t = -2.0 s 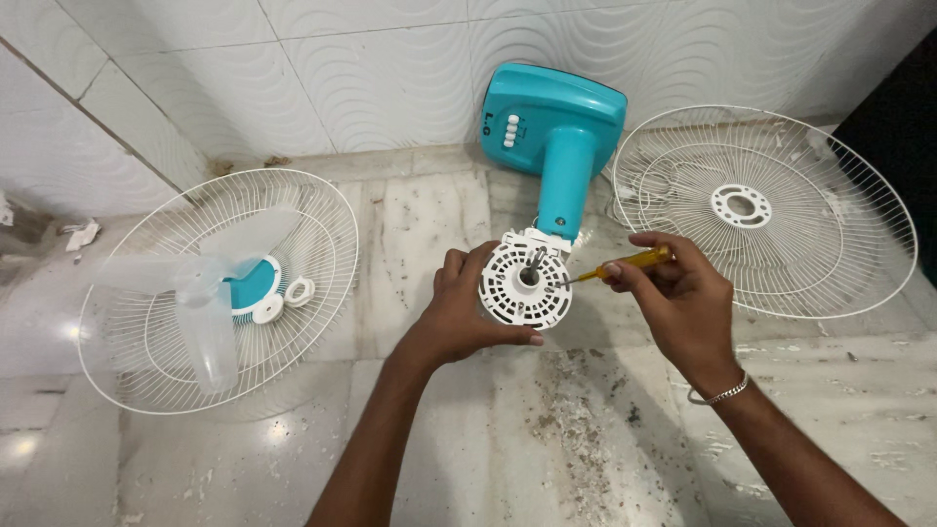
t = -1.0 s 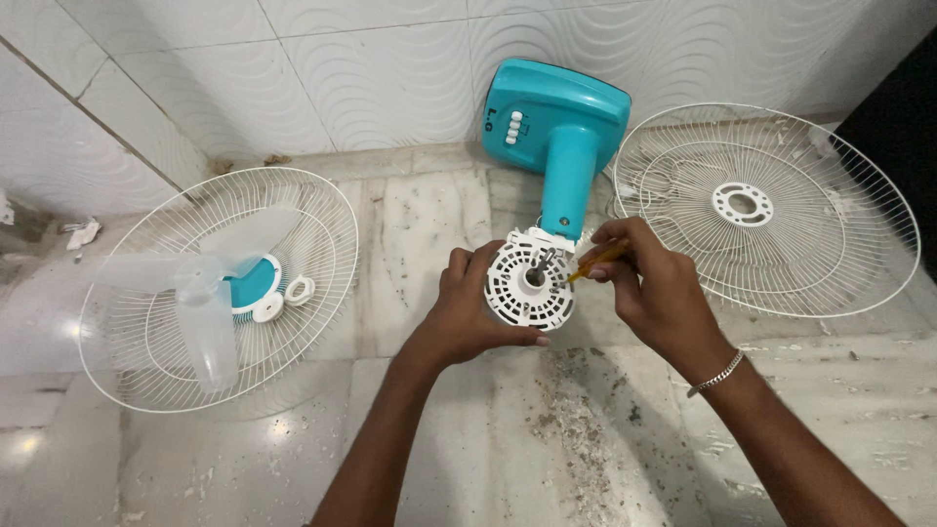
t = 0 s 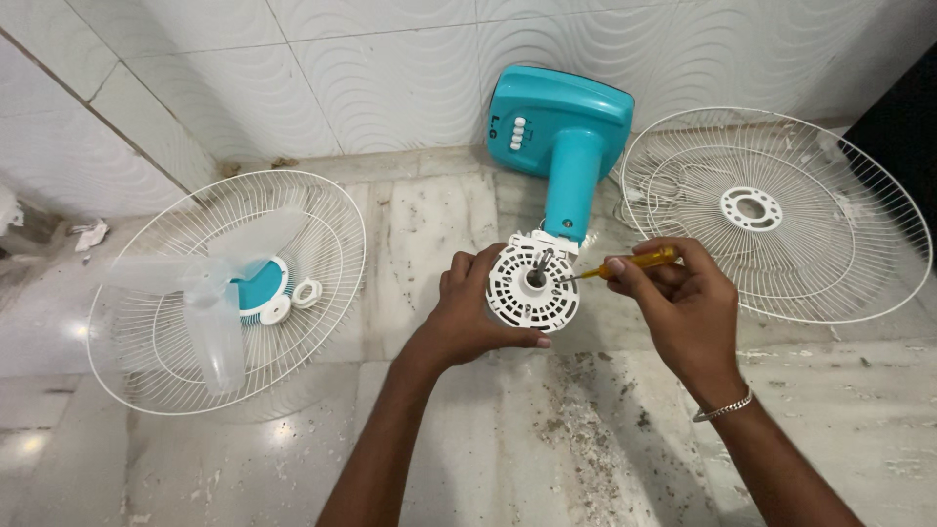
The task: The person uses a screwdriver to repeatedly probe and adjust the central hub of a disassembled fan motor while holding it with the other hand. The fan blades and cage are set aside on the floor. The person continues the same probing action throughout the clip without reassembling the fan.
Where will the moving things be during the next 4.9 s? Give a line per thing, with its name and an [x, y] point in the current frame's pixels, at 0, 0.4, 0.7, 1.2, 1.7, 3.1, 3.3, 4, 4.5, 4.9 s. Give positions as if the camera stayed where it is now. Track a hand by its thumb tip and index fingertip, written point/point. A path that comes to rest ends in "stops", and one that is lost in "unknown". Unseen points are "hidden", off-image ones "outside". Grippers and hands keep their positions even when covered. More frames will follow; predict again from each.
yellow-handled screwdriver: [621, 266] [618, 272] [617, 271] [593, 259] [627, 261] [614, 262] [593, 267] [629, 250] [612, 259] [611, 258]
right hand: [623, 266]/[635, 247] [616, 273]/[631, 255] [615, 270]/[627, 255] [582, 267]/[600, 253] [633, 263]/[634, 248] [605, 263]/[619, 248] [588, 275]/[594, 260] [631, 249]/[642, 229] [608, 260]/[620, 246] [598, 261]/[616, 251]

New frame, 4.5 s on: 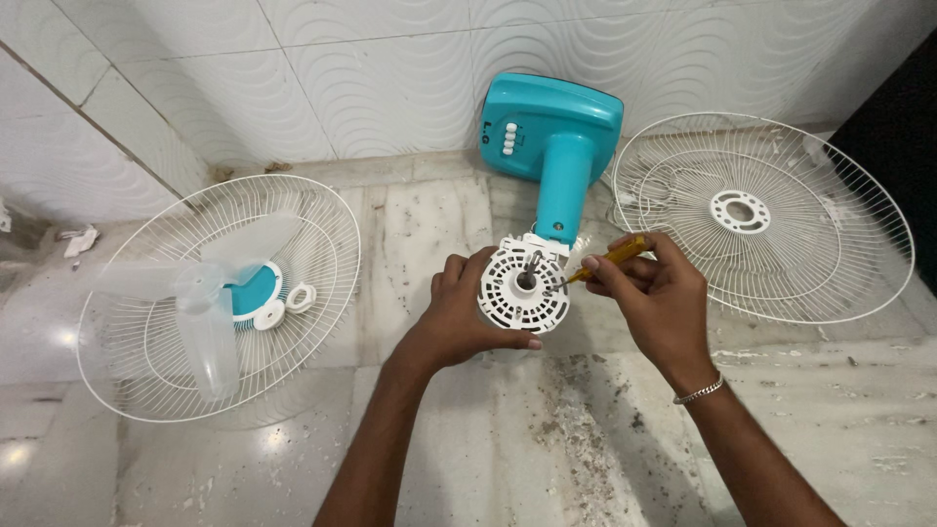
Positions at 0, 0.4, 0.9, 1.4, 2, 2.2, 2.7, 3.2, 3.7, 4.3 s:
yellow-handled screwdriver: [602, 262] [601, 262] [585, 275] [610, 254] [596, 263] [597, 265] [601, 267] [600, 258] [594, 261] [583, 273]
right hand: [598, 263]/[609, 249] [589, 265]/[606, 255] [583, 281]/[578, 266] [609, 254]/[617, 237] [592, 268]/[598, 251] [591, 269]/[596, 254] [599, 271]/[597, 255] [597, 260]/[607, 243] [588, 261]/[603, 252] [573, 280]/[575, 264]

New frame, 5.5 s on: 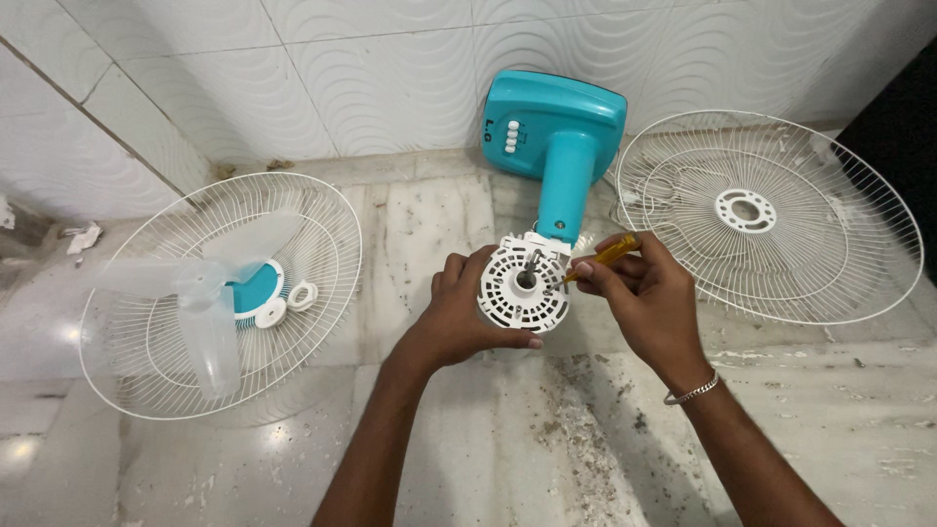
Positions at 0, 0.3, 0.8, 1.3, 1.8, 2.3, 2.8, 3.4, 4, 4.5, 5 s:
yellow-handled screwdriver: [597, 261] [594, 259] [603, 257] [605, 255] [603, 257] [586, 265] [615, 248] [600, 258] [604, 259] [589, 270] [607, 253]
right hand: [589, 265]/[596, 250] [582, 269]/[596, 252] [602, 260]/[603, 238] [601, 256]/[623, 226] [598, 257]/[622, 235] [584, 271]/[591, 249] [615, 249]/[633, 225] [595, 260]/[612, 238] [588, 264]/[612, 249] [586, 277]/[587, 257] [600, 259]/[619, 235]

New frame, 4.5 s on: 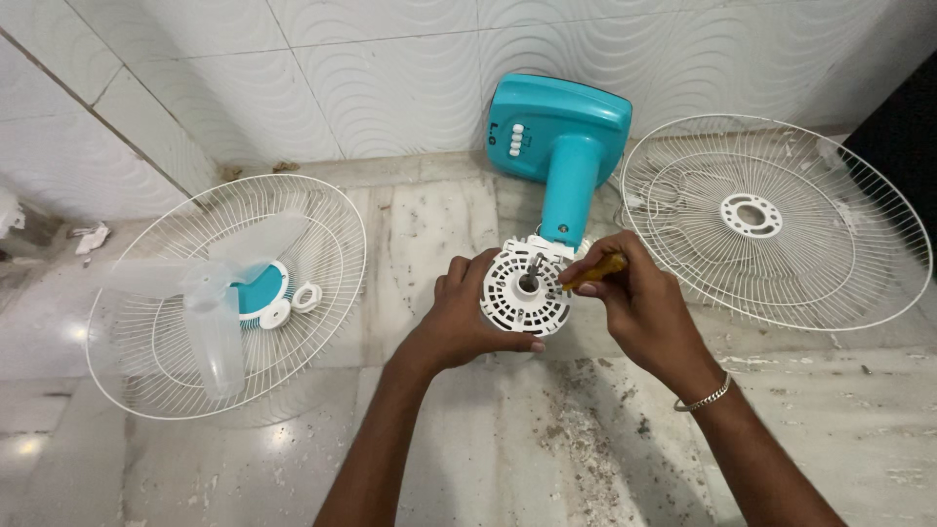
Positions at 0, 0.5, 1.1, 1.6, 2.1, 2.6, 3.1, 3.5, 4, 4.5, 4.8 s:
yellow-handled screwdriver: [591, 274] [609, 257] [601, 262] [604, 265] [609, 258] [601, 262] [586, 267] [605, 257] [601, 262] [600, 263] [589, 265]
right hand: [588, 281]/[589, 261] [603, 263]/[621, 239] [592, 270]/[604, 247] [595, 272]/[601, 249] [606, 260]/[629, 225] [598, 264]/[619, 234] [587, 277]/[591, 246] [604, 262]/[621, 233] [594, 266]/[616, 235] [588, 266]/[617, 239] [580, 277]/[593, 245]

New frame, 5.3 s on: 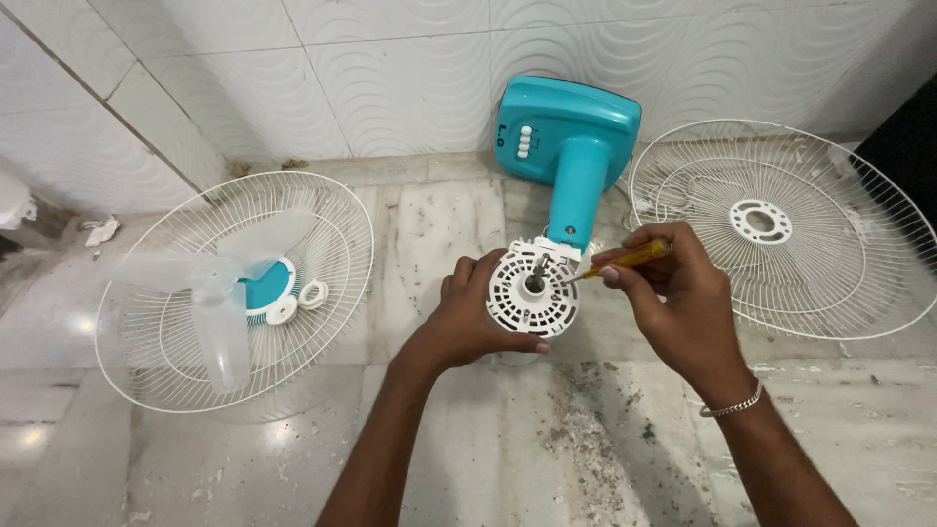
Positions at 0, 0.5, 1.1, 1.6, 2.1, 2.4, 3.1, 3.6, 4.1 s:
right hand: [612, 269]/[625, 242] [596, 275]/[614, 249] [599, 274]/[611, 251] [602, 288]/[603, 266] [602, 268]/[624, 249] [592, 273]/[615, 254] [590, 277]/[606, 253] [610, 276]/[617, 251] [602, 272]/[615, 251]

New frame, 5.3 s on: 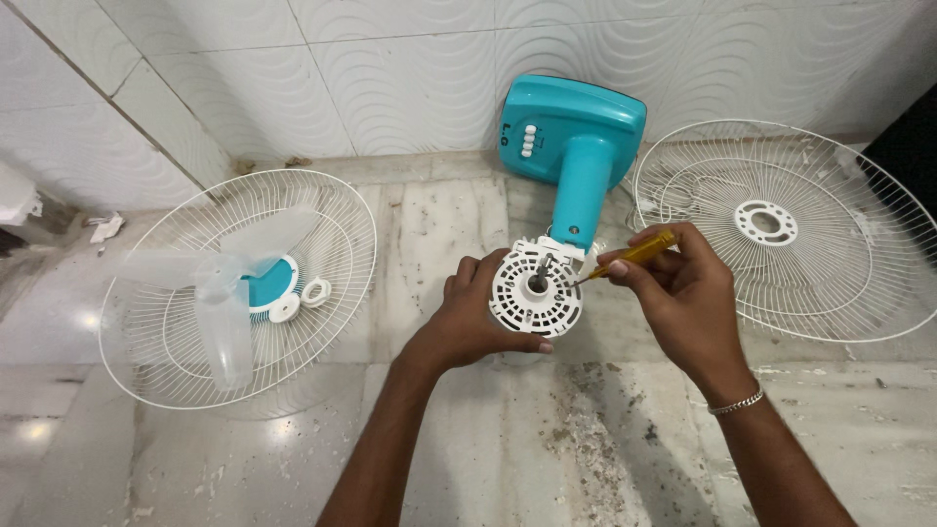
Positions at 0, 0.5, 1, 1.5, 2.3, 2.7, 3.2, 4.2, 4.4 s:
right hand: [617, 265]/[631, 245] [605, 267]/[626, 251] [599, 267]/[622, 253] [604, 284]/[604, 266] [625, 255]/[640, 245] [609, 264]/[624, 255] [588, 282]/[605, 262] [605, 267]/[626, 257] [597, 270]/[620, 260]

